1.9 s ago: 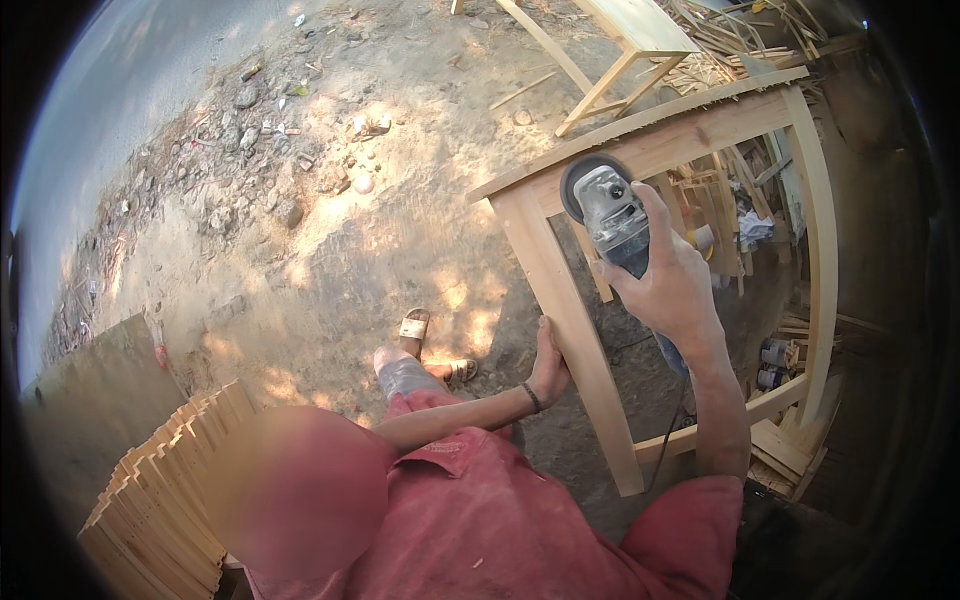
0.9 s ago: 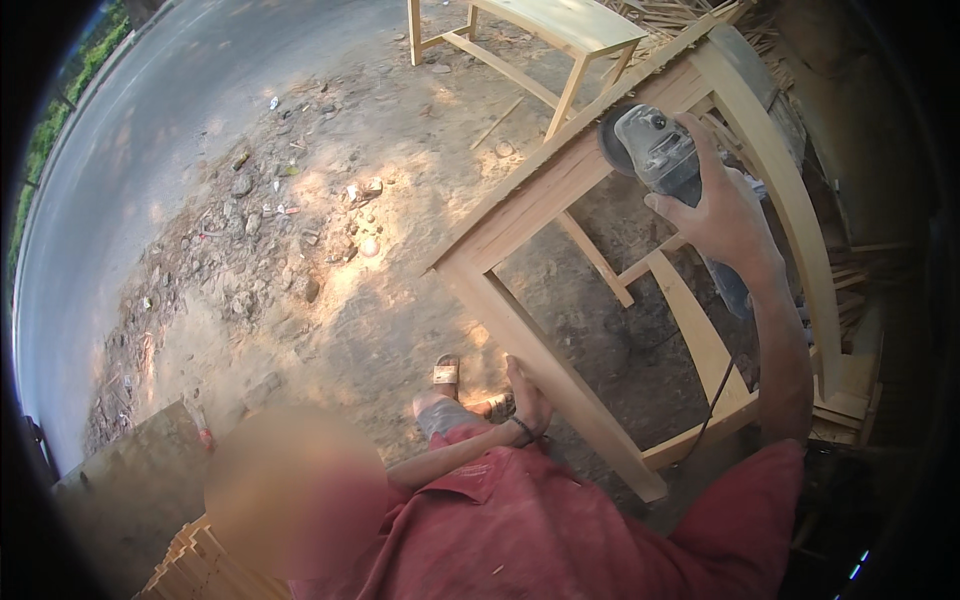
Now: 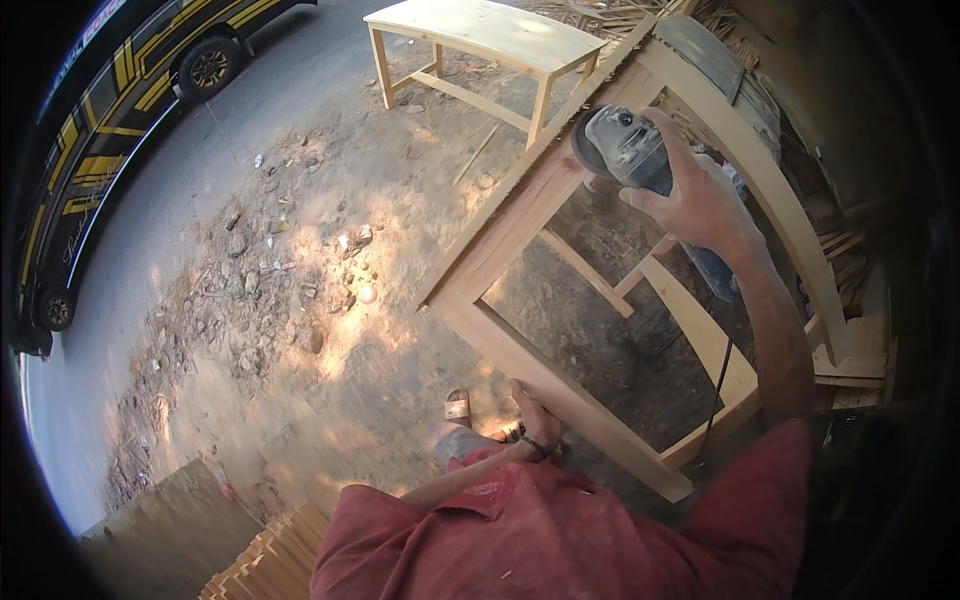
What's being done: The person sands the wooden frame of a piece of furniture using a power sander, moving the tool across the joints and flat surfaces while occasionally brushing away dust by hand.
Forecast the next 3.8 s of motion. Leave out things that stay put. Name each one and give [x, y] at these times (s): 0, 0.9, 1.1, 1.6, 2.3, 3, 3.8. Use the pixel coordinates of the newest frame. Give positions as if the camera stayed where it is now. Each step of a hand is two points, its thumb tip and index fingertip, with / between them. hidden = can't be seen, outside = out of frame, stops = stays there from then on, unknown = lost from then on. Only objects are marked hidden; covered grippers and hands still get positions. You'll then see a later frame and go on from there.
grey and blue corded power sander: [645, 168] [509, 240] [533, 213] [658, 98] [519, 228] [527, 225] [618, 132]
left hand: [509, 381]/[543, 371] [596, 341]/[593, 327] [600, 345]/[596, 336] [594, 358]/[589, 351] [631, 318]/[617, 307] [640, 313]/[623, 297] [623, 323]/[611, 317]
right hand: [628, 192]/[642, 113] [511, 270]/[505, 188] [530, 239]/[528, 156] [627, 97]/[653, 42] [524, 251]/[522, 173] [528, 252]/[530, 172] [594, 146]/[613, 77]

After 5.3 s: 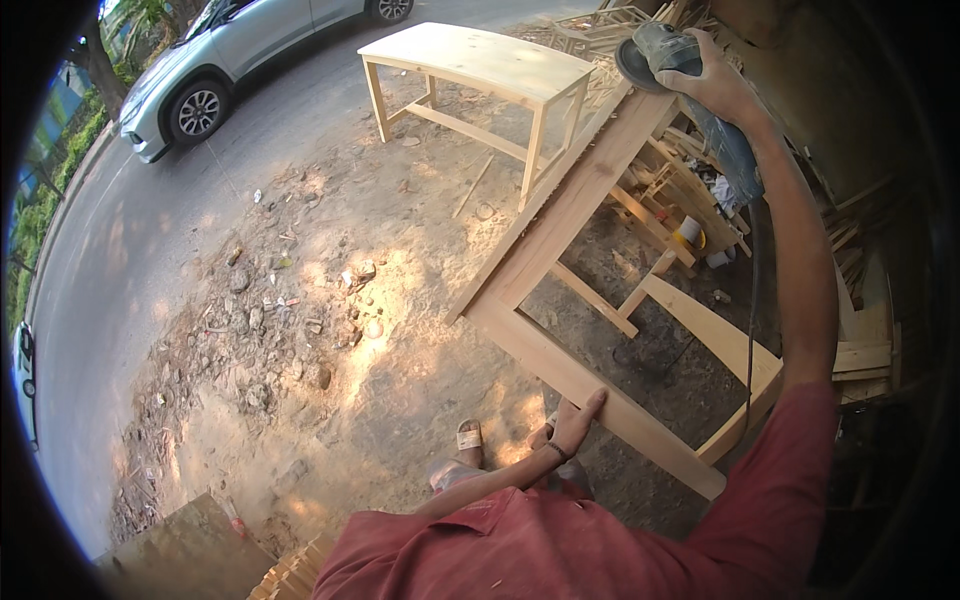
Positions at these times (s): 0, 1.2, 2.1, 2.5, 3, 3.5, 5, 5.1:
grey and blue corded power sander: [690, 82] [698, 75] [679, 108] [700, 72] [638, 118] [564, 219] [645, 127] [660, 108]
left hand: [597, 392]/[597, 392] [578, 412]/[577, 411] [571, 417]/[577, 418] [573, 413]/[576, 414] [577, 411]/[579, 415] [577, 408]/[576, 408] [574, 408]/[577, 409] [567, 415]/[571, 414]
right hand: [663, 77]/[685, 29] [673, 66]/[693, 22] [656, 122]/[673, 56] [672, 66]/[694, 25] [618, 132]/[638, 65] [567, 256]/[572, 172] [629, 149]/[651, 80] [643, 124]/[661, 60]

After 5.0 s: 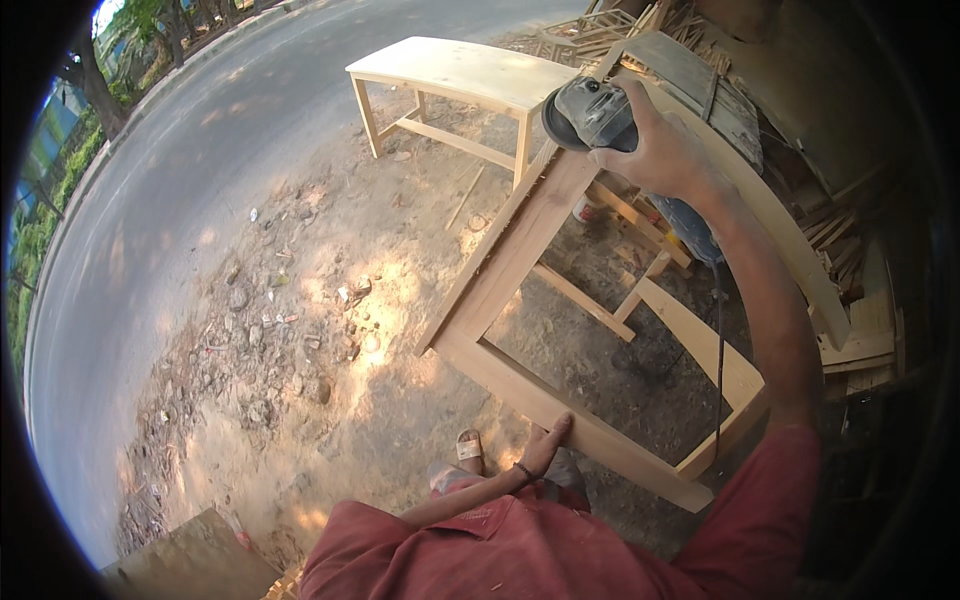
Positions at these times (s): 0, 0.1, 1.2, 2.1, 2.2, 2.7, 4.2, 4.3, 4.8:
grey and blue corded power sander: [615, 130] [630, 110] [726, 307] [697, 195] [689, 193] [679, 182] [823, 352] [826, 357] [838, 385]
left hand: [564, 415]/[568, 416] [557, 422]/[563, 421] [551, 418]/[555, 417] [549, 431]/[549, 432] [548, 432]/[549, 432] [546, 432]/[547, 431] [519, 415]/[516, 412] [518, 414]/[515, 412] [508, 411]/[503, 404]
right hand: [600, 154]/[619, 83] [612, 128]/[630, 61] [733, 301]/[753, 273] [720, 225]/[661, 166] [717, 216]/[654, 162] [706, 211]/[645, 154] [820, 372]/[814, 332] [824, 378]/[818, 338] [838, 406]/[834, 375]

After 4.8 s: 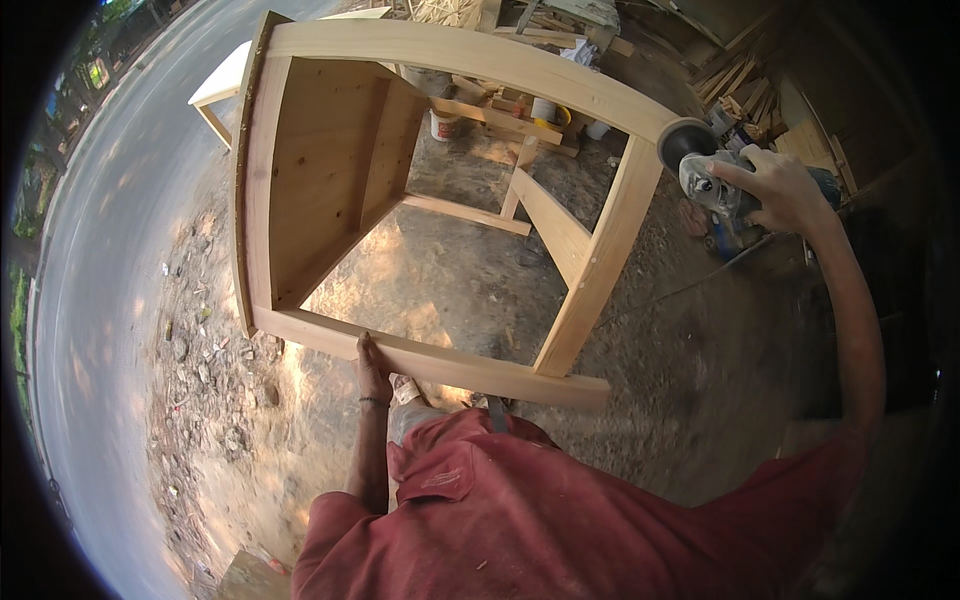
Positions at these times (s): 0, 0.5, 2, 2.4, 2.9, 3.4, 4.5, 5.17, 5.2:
grey and blue corded power sander: [729, 180] [775, 261] [553, 241] [350, 118] [330, 170] [323, 180] [347, 89] [384, 13] [384, 15]
left hand: [361, 336]/[366, 333] [350, 331]/[354, 320] [265, 178]/[264, 174] [257, 183]/[267, 183] [225, 186]/[258, 184] [221, 190]/[258, 185] [290, 220]/[253, 213] [289, 235]/[256, 234] [288, 235]/[256, 234]
right hand: [748, 209]/[710, 166] [787, 291]/[782, 240] [562, 317]/[580, 177] [373, 153]/[338, 79] [353, 202]/[318, 139] [347, 211]/[312, 150] [358, 120]/[337, 54] [372, 33]/outside [373, 32]/outside

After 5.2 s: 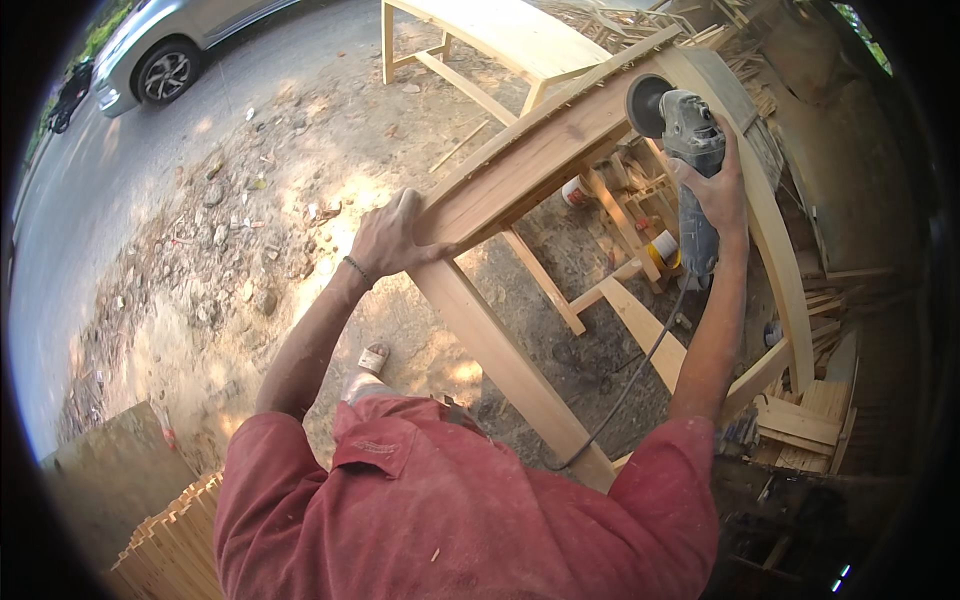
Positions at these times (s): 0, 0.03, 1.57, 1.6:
right hand: [673, 161]/[709, 114] [674, 160]/[709, 113] [655, 167]/[706, 131] [655, 166]/[707, 130]

